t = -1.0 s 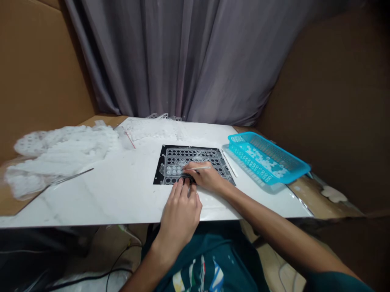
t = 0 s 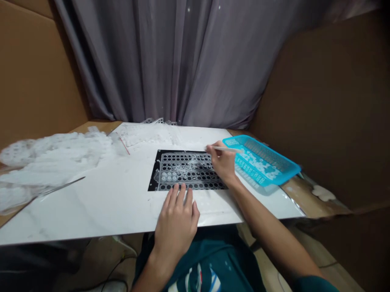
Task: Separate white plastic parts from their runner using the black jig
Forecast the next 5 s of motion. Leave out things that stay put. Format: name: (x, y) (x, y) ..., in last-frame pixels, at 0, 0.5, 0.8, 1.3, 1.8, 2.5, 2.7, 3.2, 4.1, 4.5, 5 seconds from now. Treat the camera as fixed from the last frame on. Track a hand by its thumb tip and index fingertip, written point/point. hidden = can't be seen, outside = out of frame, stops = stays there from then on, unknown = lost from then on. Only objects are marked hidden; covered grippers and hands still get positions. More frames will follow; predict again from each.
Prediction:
flat white stick tool: (223, 149) (236, 141) (185, 156) (184, 160) (181, 182) (184, 184) (186, 170) (189, 160) (189, 170) (187, 158) (196, 149)
right hand: (208, 145)/(208, 151) (219, 143)/(218, 147) (172, 168)/(173, 171) (173, 170)/(171, 172) (178, 180)/(175, 183) (179, 179)/(175, 179) (176, 171)/(175, 175) (175, 170)/(174, 172) (178, 172)/(174, 176) (174, 167)/(175, 171) (180, 153)/(184, 156)

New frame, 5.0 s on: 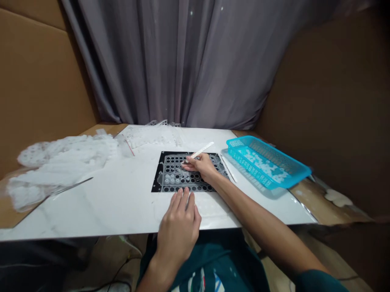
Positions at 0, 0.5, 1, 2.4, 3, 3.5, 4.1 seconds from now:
flat white stick tool: (200, 152) (241, 139) (194, 166) (192, 176) (189, 167) (219, 149) (211, 148)
right hand: (184, 155)/(188, 159) (230, 142)/(229, 145) (180, 178)/(180, 181) (180, 179)/(177, 183) (176, 174)/(175, 178) (201, 148)/(200, 152) (193, 154)/(192, 156)

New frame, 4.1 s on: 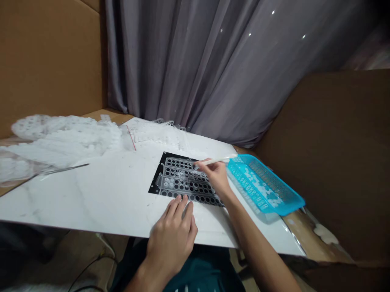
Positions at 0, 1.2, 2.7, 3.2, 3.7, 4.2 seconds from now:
flat white stick tool: (218, 160) (186, 174) (203, 161) (252, 159) (193, 171) (192, 173)
left hand: (190, 216)/(194, 201) (191, 216)/(193, 202) (190, 215)/(194, 203) (186, 215)/(191, 202) (183, 214)/(186, 198) (182, 215)/(185, 200)
right hand: (199, 161)/(196, 163) (173, 177)/(171, 182) (184, 162)/(184, 166) (240, 159)/(240, 161) (177, 180)/(175, 182) (175, 183)/(172, 186)

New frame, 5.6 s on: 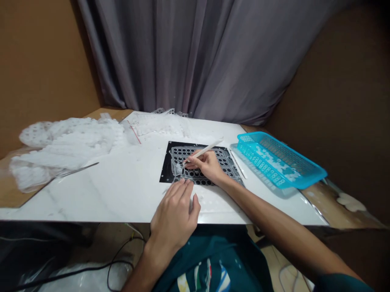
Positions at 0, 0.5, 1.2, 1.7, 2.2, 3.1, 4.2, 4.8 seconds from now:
flat white stick tool: (205, 150) (267, 133) (192, 154) (191, 160) (192, 165) hidden (193, 160) (199, 148)
right hand: (188, 155)/(188, 159) (253, 136)/(253, 142) (176, 168)/(177, 171) (177, 171)/(176, 174) (179, 174)/(176, 178) unknown

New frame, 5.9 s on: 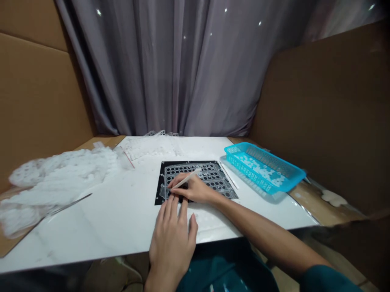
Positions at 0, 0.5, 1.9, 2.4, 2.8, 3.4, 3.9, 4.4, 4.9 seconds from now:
flat white stick tool: (185, 179) (185, 182) (274, 145) (270, 192) (277, 198) (279, 197) (278, 199) (241, 206) (214, 203)
translucent perforated plastic runner: (196, 181) (196, 181) (196, 181) (196, 181) (198, 183) (184, 137) (159, 144) hidden hidden
left hand: (189, 214)/(186, 196) (189, 213)/(186, 197) (190, 215)/(189, 197) (198, 197)/(202, 191) (193, 192)/(199, 196) (183, 126)/(185, 122) (169, 140)/(167, 135) (204, 162)/(201, 164) (198, 208)/(207, 211)
right hand: (170, 190)/(171, 190) (173, 189)/(173, 194) (256, 142)/(257, 145) (248, 181)/(246, 181) (250, 187)/(246, 186) (251, 188)/(246, 186) (251, 189)/(246, 190) (247, 192)/(241, 190) (227, 201)/(225, 206)

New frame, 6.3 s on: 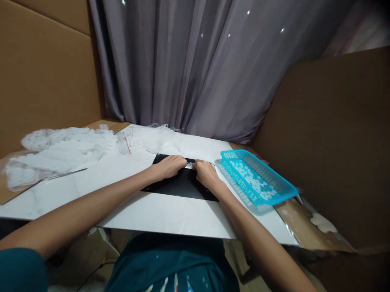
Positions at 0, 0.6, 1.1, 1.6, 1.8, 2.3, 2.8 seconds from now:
flat white stick tool: (190, 168) (189, 158) (170, 186) (187, 157) (187, 157) (196, 196) (200, 174)
bunch of tiny plastic scraps: (190, 165) (188, 156) hidden hidden hidden hidden hidden
left hand: (179, 166)/(181, 169) (183, 158)/(184, 156) (156, 183)/(159, 189) (184, 163)/(185, 156) (186, 159)/(187, 153) (184, 194)/(183, 200) (187, 170)/(192, 174)
right hand: (201, 172)/(195, 171) (199, 162)/(194, 162) (182, 191)/(178, 193) (196, 161)/(192, 161) (198, 157)/(193, 156) (210, 198)/(205, 203) (213, 175)/(206, 176)

